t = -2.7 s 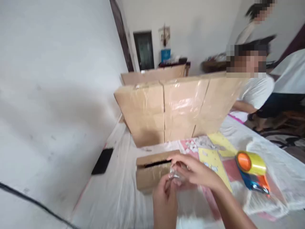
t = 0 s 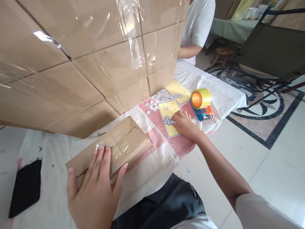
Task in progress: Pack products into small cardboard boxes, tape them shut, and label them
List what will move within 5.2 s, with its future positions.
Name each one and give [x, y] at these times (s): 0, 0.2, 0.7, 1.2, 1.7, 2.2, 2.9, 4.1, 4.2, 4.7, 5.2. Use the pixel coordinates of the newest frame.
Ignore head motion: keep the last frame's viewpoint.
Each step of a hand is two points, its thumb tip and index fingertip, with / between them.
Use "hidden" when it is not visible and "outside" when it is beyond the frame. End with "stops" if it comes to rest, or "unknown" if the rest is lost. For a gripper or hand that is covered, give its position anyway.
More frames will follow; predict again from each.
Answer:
small cardboard box: [110, 153] [110, 153] [107, 162] stops
small white label: hidden [176, 120] [176, 123] [173, 126] [176, 129] [182, 122] [178, 125] [179, 126] [175, 126] [176, 121] [180, 133]
left hand: [123, 166]/[108, 146] [123, 164]/[107, 145] [174, 132]/[164, 122] [170, 123]/[172, 128] [162, 124]/[166, 128] [169, 124]/[169, 126] [173, 125]/[175, 127] [158, 119]/[159, 123] [158, 119]/[158, 123] [165, 120]/[162, 125] [181, 137]/[174, 132]
right hand: [174, 123]/[172, 121] [177, 120]/[174, 121] [177, 123]/[175, 121] [177, 126]/[176, 126] [181, 127]/[178, 131] [184, 123]/[181, 125] [181, 125]/[179, 122] [180, 125]/[181, 131] [178, 125]/[179, 131] [175, 122]/[178, 126] [183, 132]/[182, 133]

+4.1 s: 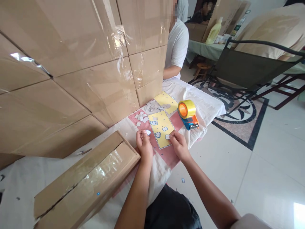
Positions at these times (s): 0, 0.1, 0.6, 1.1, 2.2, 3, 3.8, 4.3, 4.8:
small cardboard box: [88, 184] [88, 184] [88, 184] [88, 184] [84, 206] [83, 210] [225, 103] [186, 89] [151, 76]
small white label: [168, 137] [164, 136] [165, 131] [168, 145] [133, 180] [134, 195] hidden hidden hidden
left hand: [147, 130]/[149, 134] [147, 130]/[147, 134] [153, 132]/[151, 136] [169, 149]/[163, 144] [98, 206]/[93, 169] [100, 207]/[94, 170] unknown
right hand: [169, 135]/[170, 141] [167, 136]/[168, 141] [165, 132]/[168, 136] [171, 144]/[170, 144] [132, 181]/[135, 175] [134, 200]/[128, 180] [221, 126]/[236, 109] unknown

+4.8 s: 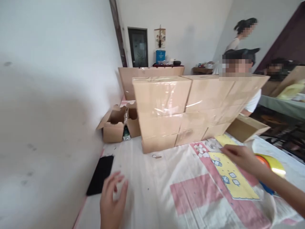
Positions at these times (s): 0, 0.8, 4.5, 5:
black and white product tube: [126, 134] [126, 129] [189, 188] [190, 186]
left hand: [125, 184]/[124, 180] [121, 133]/[101, 131] unknown
right hand: [219, 148]/[226, 157] [124, 136]/[125, 132] [201, 190]/[185, 182] [195, 191]/[185, 180]

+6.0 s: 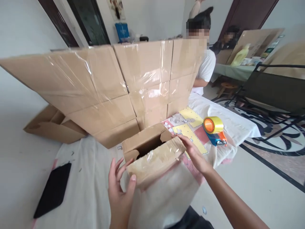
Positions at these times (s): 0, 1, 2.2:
small cardboard box: [152, 156] [151, 156] [148, 182]
tape dispenser with yellow roll: [214, 130] [214, 129] [204, 177]
left hand: [132, 174]/[116, 159] [157, 168]/[156, 150] [189, 200]/[178, 175]
right hand: [187, 146]/[176, 135] [214, 126]/[226, 118] [231, 200]/[224, 178]

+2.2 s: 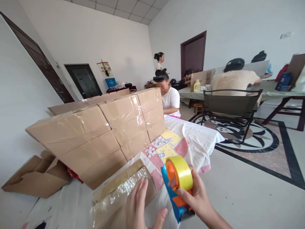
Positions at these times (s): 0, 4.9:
small cardboard box: [123, 194] [128, 187]
tape dispenser with yellow roll: [177, 184] [150, 153]
left hand: [159, 203]/[146, 181] outside
right hand: [179, 187]/[179, 175] [156, 174]/[156, 169]

